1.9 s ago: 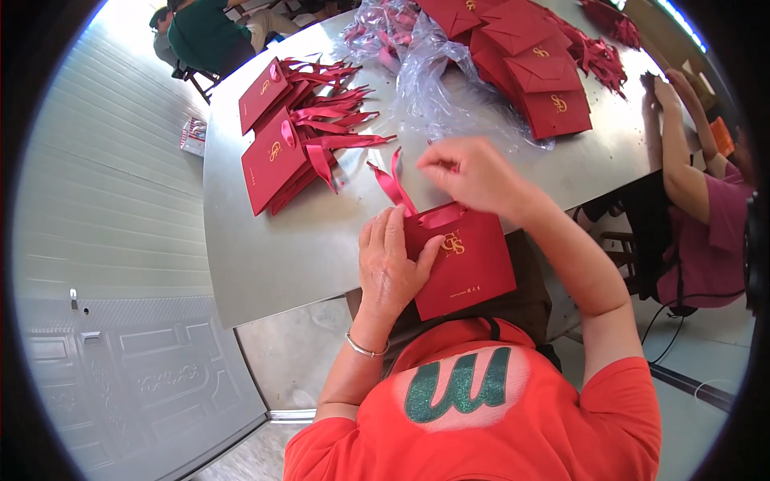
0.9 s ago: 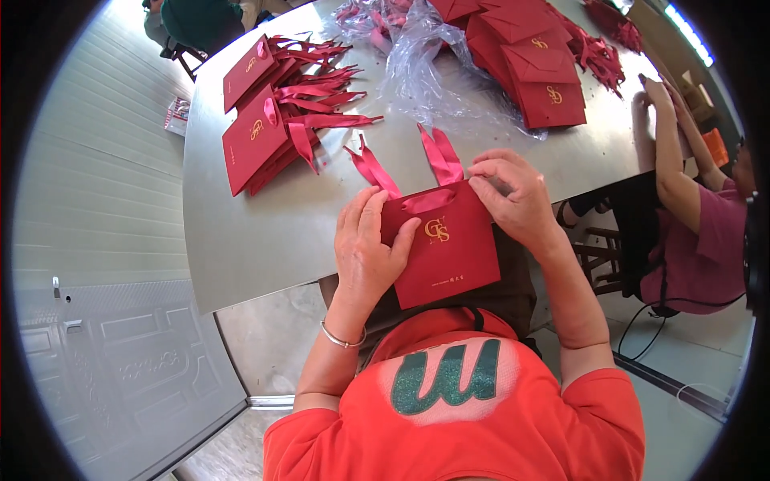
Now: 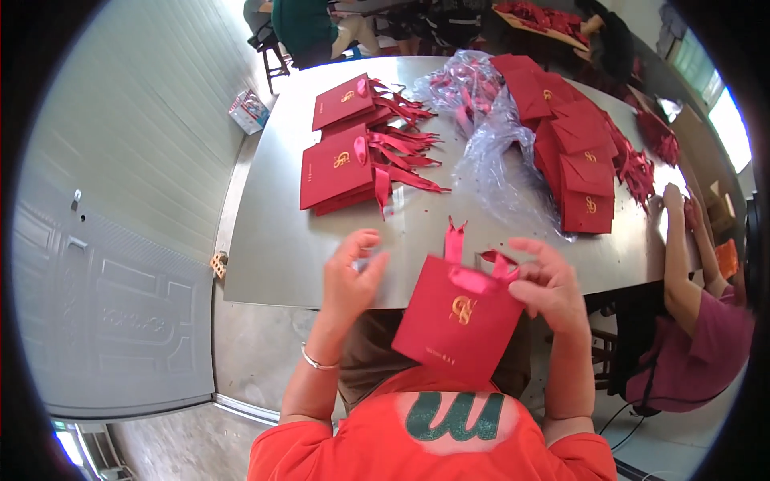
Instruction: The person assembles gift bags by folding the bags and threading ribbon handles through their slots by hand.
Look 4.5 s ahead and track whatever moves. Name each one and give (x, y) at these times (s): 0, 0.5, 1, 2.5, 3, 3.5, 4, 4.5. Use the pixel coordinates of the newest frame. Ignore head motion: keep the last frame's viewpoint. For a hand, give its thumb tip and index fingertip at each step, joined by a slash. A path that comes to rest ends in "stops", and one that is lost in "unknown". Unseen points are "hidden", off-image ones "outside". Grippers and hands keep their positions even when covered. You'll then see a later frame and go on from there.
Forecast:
red gift bag with gold logo: (458, 320) (355, 142) (358, 148) stops
red gift bag with gold logo: hidden hidden hidden hidden (609, 195) (574, 216) (512, 206) (506, 196)
left hand: (381, 256)/(374, 241) (349, 240)/(347, 235) (356, 249)/(352, 241) (456, 195)/(454, 190) (457, 192)/(456, 186) (489, 213)/(492, 175) (484, 222)/(502, 192) (492, 211)/(500, 197)
right hand: (510, 288)/(508, 246) (410, 152)/(421, 134) (428, 238)/(429, 226) (552, 197)/(587, 175) (621, 194)/(623, 180) (621, 216)/(607, 203) (587, 195)/(550, 187) (544, 214)/(566, 183)

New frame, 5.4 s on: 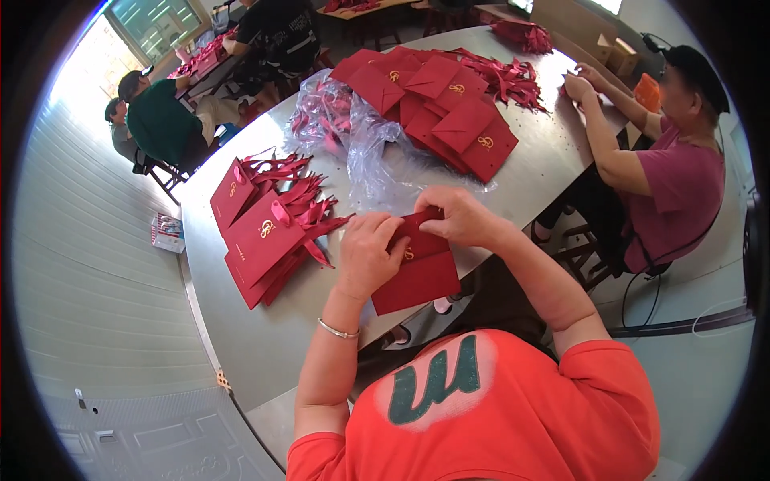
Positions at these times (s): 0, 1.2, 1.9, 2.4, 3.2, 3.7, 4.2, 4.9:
red gift bag with gold logo: (411, 262) (412, 267) (412, 267) (414, 272) (409, 274) (413, 278) stops
pink satin ribbon: hidden hidden (435, 181) (467, 182) (478, 207) stops
left hand: (402, 238)/(398, 218) (405, 232)/(387, 229) (404, 235)/(392, 227) (409, 236)/(398, 231) (393, 235)/(393, 233) (398, 236)/(398, 233) stops
right hand: (426, 225)/(422, 211) (402, 162)/(403, 160) (456, 186)/(456, 171) (402, 160)/(407, 161) (420, 231)/(423, 227) (417, 235)/(426, 234) (412, 236)/(420, 234) (416, 236)/(412, 228)

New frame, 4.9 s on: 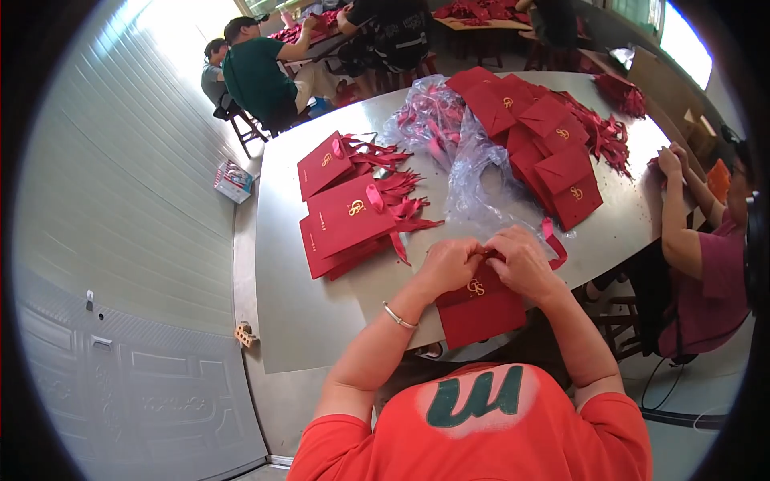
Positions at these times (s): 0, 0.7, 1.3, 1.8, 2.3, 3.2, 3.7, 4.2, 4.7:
pink satin ribbon: (556, 247) (555, 243) (534, 276) (525, 275) (493, 269) (496, 262) (509, 279) (508, 238) (504, 240)
left hand: (478, 257)/(479, 251) (488, 267)/(486, 262) (494, 272)/(491, 270) (490, 280)/(486, 272) (472, 259)/(470, 257) stops
right hand: (493, 259)/(492, 250) (498, 271)/(495, 261) (504, 263)/(498, 264) (493, 265)/(488, 257) (472, 214)/(472, 207) (517, 266)/(524, 261) (514, 267)/(503, 261) (522, 217)/(518, 211) (533, 188)/(524, 179)

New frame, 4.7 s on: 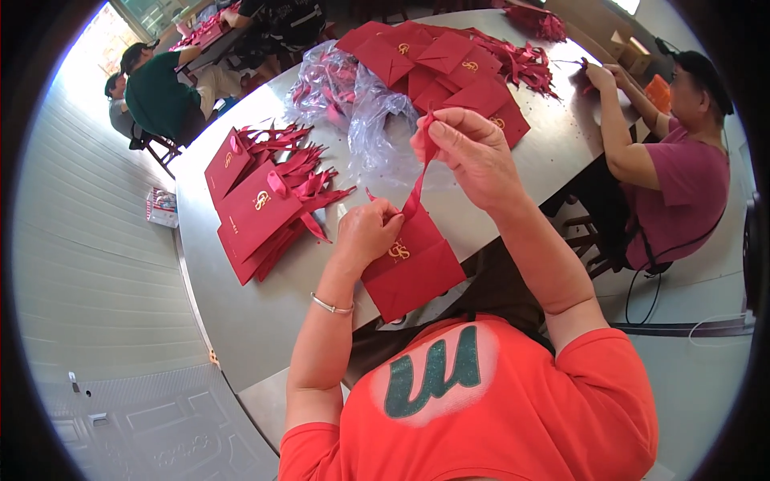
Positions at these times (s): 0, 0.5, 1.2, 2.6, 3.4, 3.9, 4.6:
red gift bag with gold logo: (407, 262) (406, 262) (406, 259) (410, 258) (423, 260) stops
pink satin ribbon: (416, 192) (399, 200) (385, 207) (435, 211) (440, 238) stops
left hand: (399, 217)/(391, 218) (388, 217)/(392, 212) (350, 228)/(358, 223) (365, 234)/(367, 236) (372, 233)/(373, 229) stops
right hand: (436, 127)/(423, 120) (381, 220)/(382, 224) (393, 222)/(396, 223) (374, 237)/(380, 232) (386, 221)/(376, 218) (381, 228)/(373, 226) (381, 228)/(373, 223)

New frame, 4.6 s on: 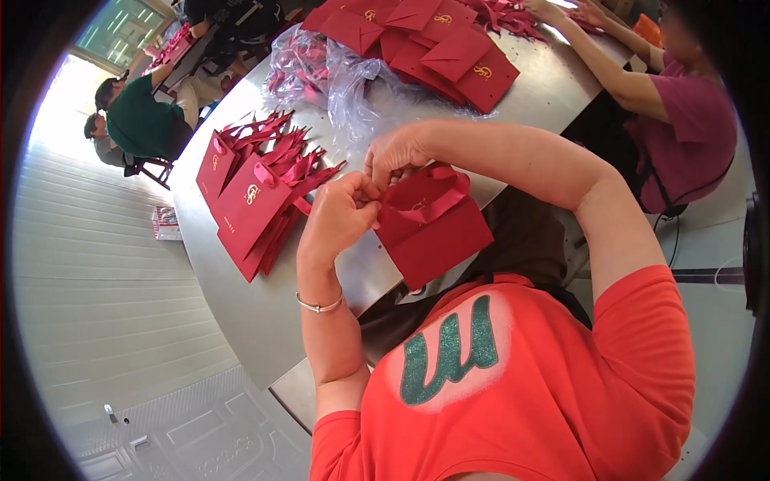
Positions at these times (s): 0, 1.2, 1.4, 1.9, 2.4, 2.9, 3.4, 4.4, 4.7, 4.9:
red gift bag with gold logo: (432, 225) (432, 221) (431, 218) (439, 230) (438, 234) (438, 235) (436, 239) (440, 249) stops
pink satin ribbon: (443, 204) (417, 198) (412, 192) (416, 199) (415, 203) (391, 203) (375, 186) (431, 219) stops
left hand: (375, 206)/(374, 199) (388, 223)/(381, 210) (385, 220)/(379, 204) (395, 224)/(387, 210) (391, 214)/(384, 203) (381, 211)/(384, 203) (377, 210)/(386, 203) (396, 225)/(404, 215) stops
right hand: (380, 199)/(371, 195) (366, 170)/(361, 155) (362, 158)/(360, 142) (355, 120)/(356, 112) (420, 162)/(423, 155) (406, 210)/(405, 198) (407, 205)/(409, 202) (432, 185)/(447, 184) (427, 163)/(440, 164) (422, 168)/(432, 167)

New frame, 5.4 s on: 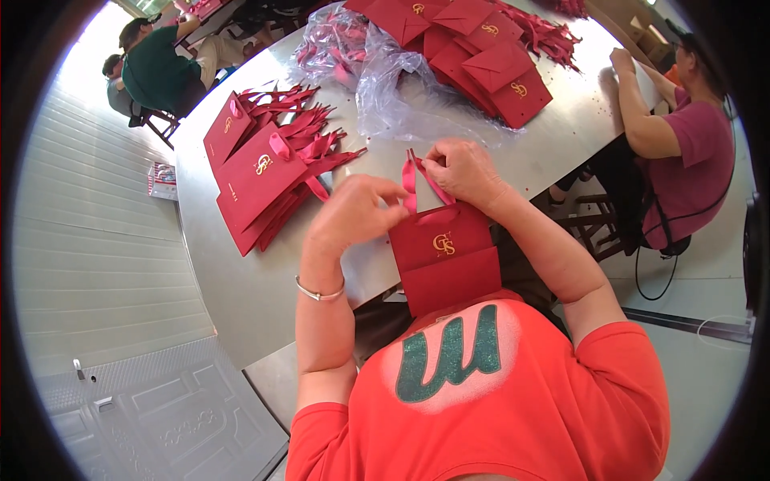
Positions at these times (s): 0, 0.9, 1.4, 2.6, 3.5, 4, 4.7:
red gift bag with gold logo: (446, 257) (443, 258) (437, 253) (454, 235) (464, 231) (468, 224) (467, 225)
pink satin ribbon: (438, 218) (434, 218) (425, 214) (431, 201) (439, 197) (442, 193) (415, 193)
left hand: (398, 210)/(402, 199) (404, 177)/(422, 161) (396, 169)/(409, 156) (394, 167)/(396, 153) (388, 164)/(391, 155) (387, 163)/(388, 157) (390, 172)/(389, 169)
right hand: (426, 163)/(432, 161) (439, 161)/(438, 159) (454, 214)/(447, 198) (502, 242)/(498, 238) (513, 233)/(511, 231) (517, 224)/(520, 215) (436, 209)/(435, 202)

